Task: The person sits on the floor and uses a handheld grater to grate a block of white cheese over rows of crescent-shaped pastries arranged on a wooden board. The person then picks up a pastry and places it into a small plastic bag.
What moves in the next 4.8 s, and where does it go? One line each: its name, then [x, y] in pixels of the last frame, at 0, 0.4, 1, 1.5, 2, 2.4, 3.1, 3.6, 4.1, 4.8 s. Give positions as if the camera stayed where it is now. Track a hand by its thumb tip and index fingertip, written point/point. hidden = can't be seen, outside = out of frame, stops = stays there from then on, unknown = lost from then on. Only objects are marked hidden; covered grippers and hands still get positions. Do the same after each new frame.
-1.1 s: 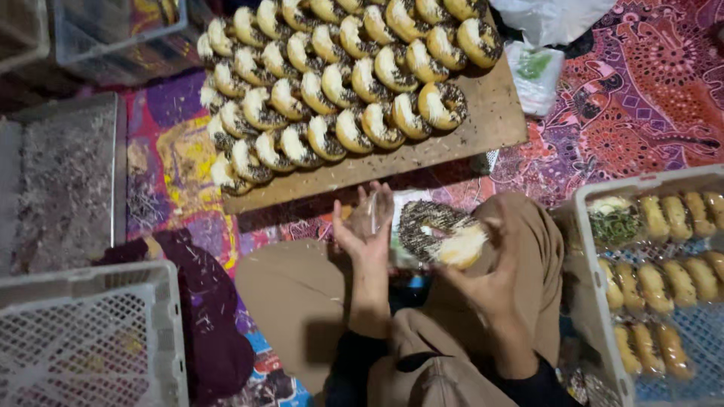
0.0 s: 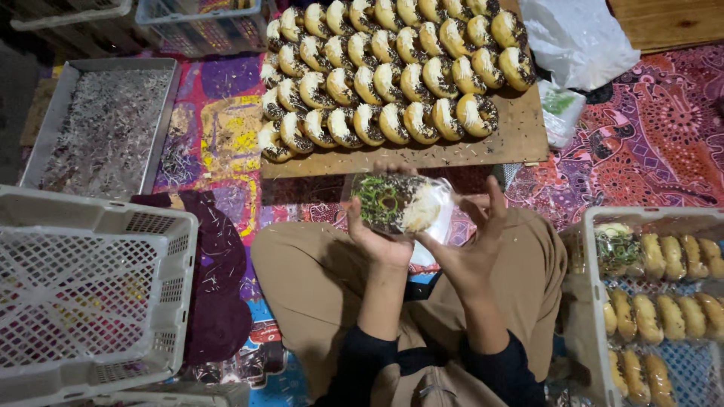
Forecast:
donut with chocolate sprinkles and cheese: [400, 205] [405, 207] [430, 290] [354, 249] [382, 246] [336, 229] [348, 276] [330, 267] [351, 263] [325, 274]
small clear plastic bag with green logo: [396, 205] [408, 208] [428, 284] [353, 245] [380, 243] [332, 225] [346, 271] [329, 263] [350, 260] [325, 269]
left hand: [361, 203]/[385, 162] [388, 198]/[408, 174] [419, 254]/[427, 245] [339, 229]/[354, 224] [363, 242]/[368, 235] [308, 238]/[313, 216] [325, 259]/[340, 244] [291, 254]/[305, 237] [309, 248]/[300, 234] [285, 229]/[294, 235]
right hand: [410, 233]/[486, 174] [432, 245]/[430, 239] [428, 252]/[417, 230] [466, 203]/[472, 193] [395, 230]/[393, 210] [381, 225]/[390, 181] [381, 234]/[375, 223] [456, 197]/[460, 176] [343, 278]/[358, 208] [340, 220]/[339, 233]

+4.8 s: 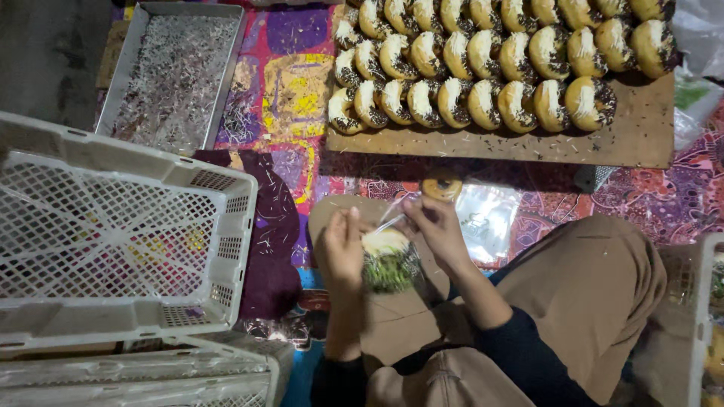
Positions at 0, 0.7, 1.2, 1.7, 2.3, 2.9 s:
donut with chocolate sprinkles and cheese: [388, 260] [364, 253] [372, 271] [373, 269] [370, 279] [342, 225]
small clear plastic bag with green logo: [388, 254] [364, 253] [371, 266] [373, 267] [371, 272] [344, 225]
left hand: [353, 209]/[360, 216] [329, 240]/[334, 241] [330, 230]/[336, 236] [336, 249]/[339, 248] [325, 235]/[331, 239] [331, 232]/[329, 237]
right hand: [408, 205]/[404, 217] [386, 270]/[381, 237] [381, 232]/[387, 242] [388, 273]/[376, 251] [381, 231]/[391, 249] [415, 228]/[423, 228]

